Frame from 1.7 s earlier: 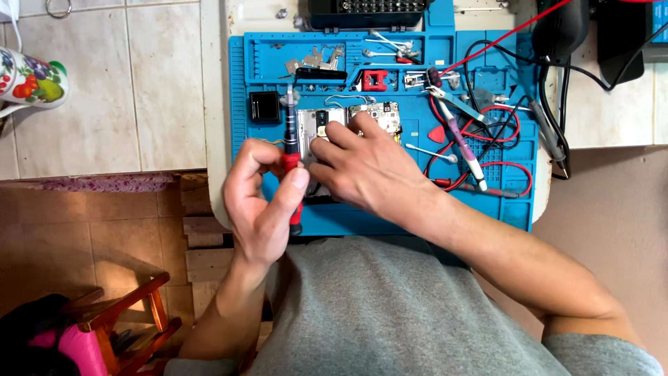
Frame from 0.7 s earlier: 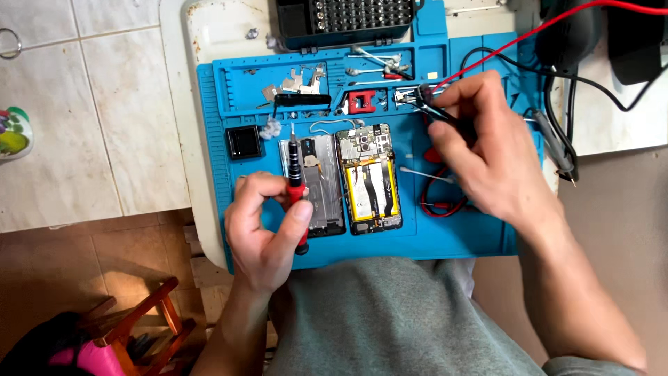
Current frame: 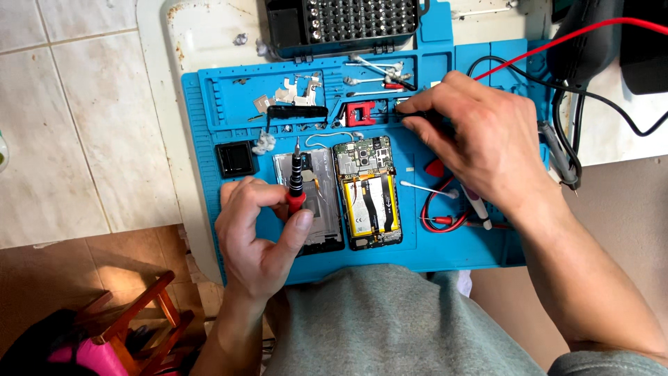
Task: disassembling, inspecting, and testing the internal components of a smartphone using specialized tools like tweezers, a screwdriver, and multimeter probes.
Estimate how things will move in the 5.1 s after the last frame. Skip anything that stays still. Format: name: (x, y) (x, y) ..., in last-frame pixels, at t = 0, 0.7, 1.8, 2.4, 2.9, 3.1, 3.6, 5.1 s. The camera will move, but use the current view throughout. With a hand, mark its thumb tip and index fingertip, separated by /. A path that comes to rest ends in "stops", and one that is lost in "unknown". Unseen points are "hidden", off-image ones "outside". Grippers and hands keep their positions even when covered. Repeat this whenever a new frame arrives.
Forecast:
red and black precision screwdriver: (295, 200) (294, 203) (316, 218) (324, 221) (320, 246) (335, 244) (330, 251) (329, 263)
black curved tweezers: (436, 120) (436, 120) (461, 159) (478, 174) (469, 195) (468, 197) (522, 205) (497, 228)
left hand: (304, 212)/(289, 208) (302, 214)/(286, 210) (315, 228)/(308, 200) (321, 227)/(309, 204) (309, 268)/(309, 218) (316, 270)/(319, 222) (326, 263)/(317, 230) (325, 265)/(317, 251)
right hand: (407, 118)/(407, 108) (407, 115)/(406, 110) (462, 165)/(458, 158) (481, 180)/(475, 170) (481, 200)/(467, 205) (481, 202)/(466, 202) (507, 212)/(509, 195) (480, 230)/(482, 216)

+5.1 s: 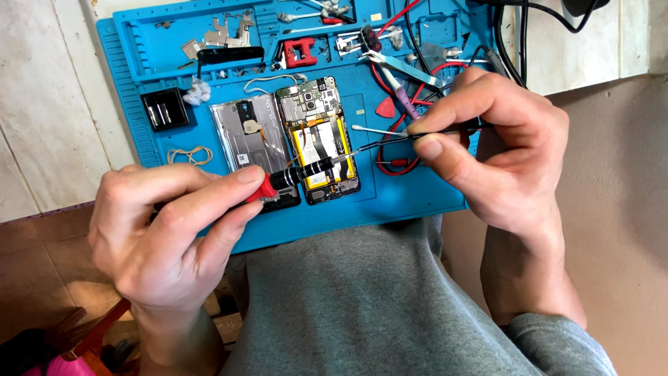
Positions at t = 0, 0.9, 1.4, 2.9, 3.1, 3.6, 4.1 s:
red and black precision screwdriver: (261, 187) (265, 186) (269, 184) (250, 162) (227, 157) (235, 154) (239, 154)
black curved tweezers: (436, 132) (433, 134) (429, 138) (454, 107) (467, 98) (482, 87) (414, 121)
left hand: (258, 191)/(245, 173) (260, 186)/(250, 172) (263, 184)/(255, 172) (248, 162)/(238, 152) (230, 163)/(217, 141) (217, 161)/(224, 135) (246, 155)/(232, 132)
right hand: (420, 136)/(422, 123) (418, 136)/(421, 129) (414, 137)/(418, 136) (428, 107)/(435, 99) (449, 96)/(460, 86) (474, 88)/(492, 86) (402, 133)/(427, 142)

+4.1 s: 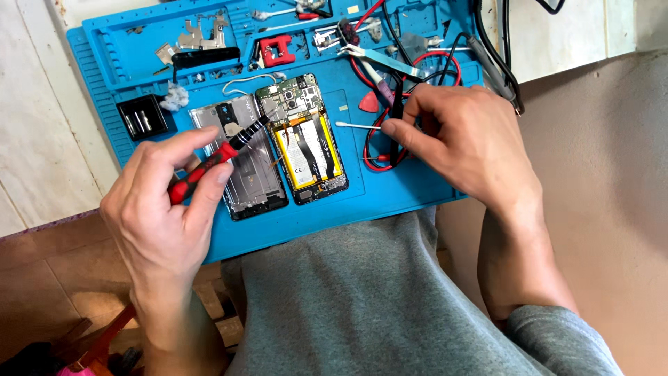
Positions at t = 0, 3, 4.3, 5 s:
red and black precision screwdriver: (218, 158) (358, 114) (193, 138) (190, 137)
black curved tweezers: (398, 113) hidden outside (290, 10)
left hand: (226, 158)/(210, 136) outside (222, 130)/(214, 114) (215, 128)/(211, 113)
right hand: (386, 126)/(413, 134) (347, 126)/(357, 102) outside (275, 15)/(287, 0)

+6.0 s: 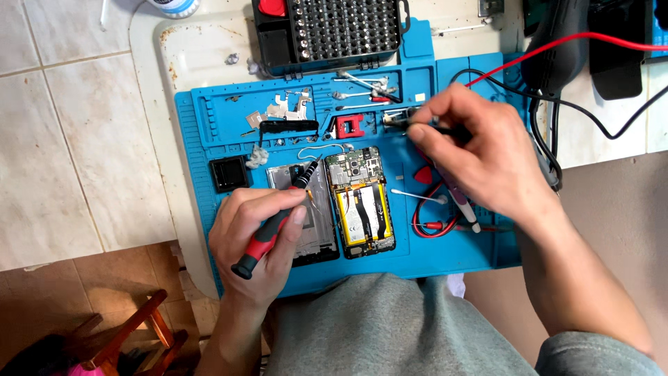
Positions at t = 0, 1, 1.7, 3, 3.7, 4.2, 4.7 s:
red and black precision screwdriver: (278, 216) (303, 220) (348, 219) (451, 187) (519, 195) (532, 192) (467, 184)
black curved tweezers: (430, 126) (454, 172) (456, 161) stops
left hand: (298, 210)/(296, 197) (323, 212)/(322, 205) (367, 213)/(369, 196) (352, 218)/(353, 201) (404, 205)/(393, 179) (393, 195)/(383, 179) (334, 187)/(332, 179)
right hand: (415, 131)/(419, 130) (446, 177)/(446, 166) (445, 171)/(465, 175) (453, 200)/(477, 181) (577, 204)/(582, 176) (581, 200)/(588, 175) (481, 188)/(498, 175)

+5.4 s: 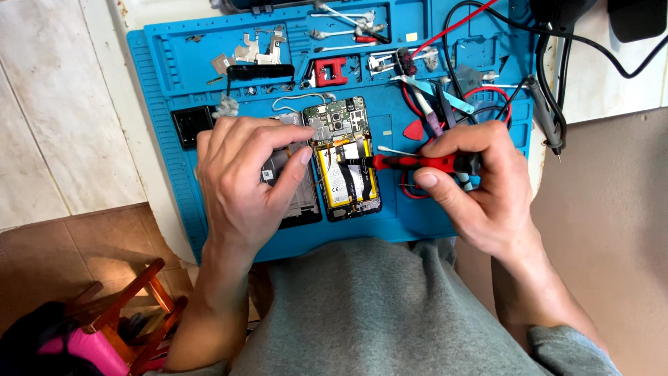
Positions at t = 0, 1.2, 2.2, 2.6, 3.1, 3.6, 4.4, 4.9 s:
red and black precision screwdriver: (413, 163) (410, 157) (412, 151) (422, 148) (410, 148) (430, 145) (414, 145) (426, 146)
right hand: (422, 173)/(440, 151) (423, 165)/(440, 146) (428, 153)/(439, 133) (441, 149)/(457, 131) (428, 150)/(441, 130) (457, 145)/(471, 124) (434, 144)/(448, 128) (452, 145)/(464, 126)

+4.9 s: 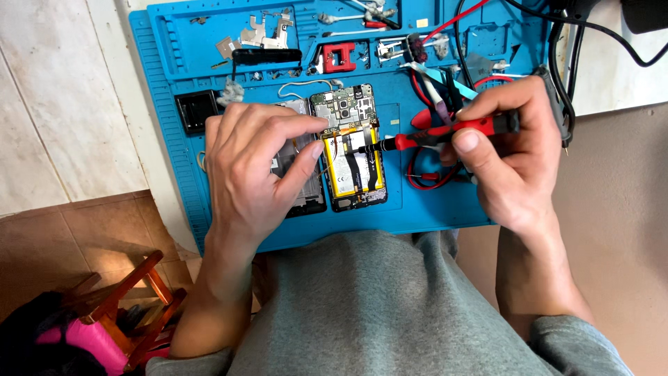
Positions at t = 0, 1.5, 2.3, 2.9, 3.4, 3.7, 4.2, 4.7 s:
red and black precision screwdriver: (435, 134) (463, 149) (539, 215) (512, 241) (509, 239) (511, 240) (502, 236) (502, 234)
left hand: (319, 138)/(320, 127) (355, 178)/(325, 180) (341, 206)/(348, 198) (325, 202)/(344, 201) (337, 199)/(349, 190) (337, 203)/(346, 191) stops
right hand: (463, 133)/(475, 114) (507, 151)/(523, 120) (620, 244)/(614, 201) (582, 282)/(601, 233) (575, 280)/(591, 232) (578, 279)/(586, 233) (562, 274)/(585, 233) (556, 271)/(584, 229)

